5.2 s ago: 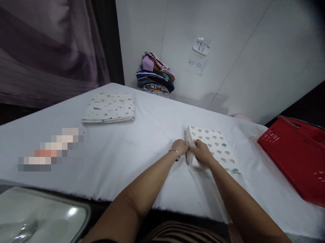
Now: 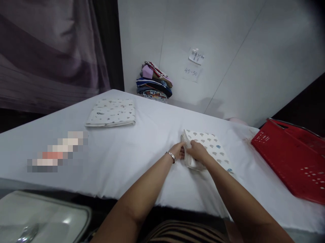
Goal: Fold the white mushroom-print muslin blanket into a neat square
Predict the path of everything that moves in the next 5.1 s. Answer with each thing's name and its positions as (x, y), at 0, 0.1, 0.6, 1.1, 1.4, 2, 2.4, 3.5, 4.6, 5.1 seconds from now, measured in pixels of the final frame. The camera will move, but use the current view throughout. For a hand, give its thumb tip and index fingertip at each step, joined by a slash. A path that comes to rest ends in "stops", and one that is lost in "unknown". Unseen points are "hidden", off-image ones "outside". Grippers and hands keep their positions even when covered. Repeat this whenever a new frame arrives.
white mushroom-print muslin blanket: (205, 149) (204, 149) (205, 148) (202, 148) (203, 149) (204, 150) (205, 141) (191, 147) stops
left hand: (188, 143)/(188, 149) (188, 141)/(189, 148) (188, 146)/(186, 150) (186, 146)/(185, 149) (188, 146)/(186, 149) (187, 147)/(187, 147) (187, 138)/(187, 137) (166, 153)/(176, 147) (173, 143)/(169, 148) (173, 139)/(171, 145)
right hand: (189, 150)/(190, 147) (189, 150)/(189, 147) (188, 160)/(185, 158) (224, 164)/(220, 157) (226, 157)/(225, 155) (213, 136)/(216, 135) unknown

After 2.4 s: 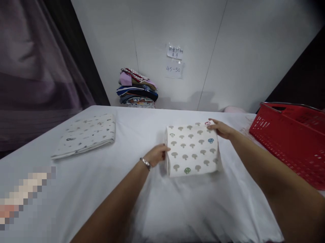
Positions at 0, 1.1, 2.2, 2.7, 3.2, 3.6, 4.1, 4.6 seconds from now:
white mushroom-print muslin blanket: (193, 148) (180, 158) (181, 160) (180, 160) (179, 159) (177, 159) stops
left hand: (170, 149)/(173, 147) (150, 173)/(161, 162) (157, 157)/(154, 164) (156, 154)/(156, 160) (156, 164)/(156, 164) (158, 165)/(158, 167) (160, 167)/(156, 174) (160, 165)/(154, 171)

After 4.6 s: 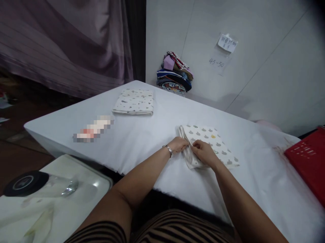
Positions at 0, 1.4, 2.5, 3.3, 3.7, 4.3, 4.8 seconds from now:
left hand: (190, 144)/(185, 146) (184, 139)/(182, 140) (186, 140)/(181, 141) (179, 127)/(182, 126) (180, 125)/(184, 125) (177, 126)/(182, 124) (177, 127)/(181, 128)
right hand: (193, 147)/(193, 149) (192, 148)/(189, 146) (186, 146)/(188, 147) stops

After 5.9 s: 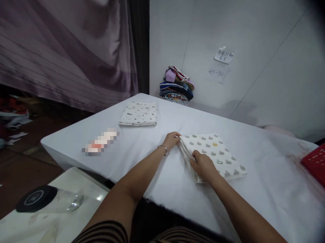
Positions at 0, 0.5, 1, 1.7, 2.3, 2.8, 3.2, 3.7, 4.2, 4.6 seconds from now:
left hand: (179, 138)/(182, 137) (180, 140)/(182, 138) (182, 141)/(185, 136) (180, 139)/(184, 137) (180, 140)/(184, 138) (184, 145)/(191, 143) (184, 145)/(189, 146) (179, 145)/(187, 147) (189, 149)/(188, 147) (190, 148)/(189, 146)
right hand: (193, 159)/(193, 159) (191, 161)/(192, 160) (192, 161)/(192, 161) (192, 162)/(192, 161) (203, 188)/(196, 178) (191, 163)/(193, 160) (192, 158)/(192, 158) (190, 164)/(186, 162) (222, 188)/(214, 177) (245, 171)/(237, 161)

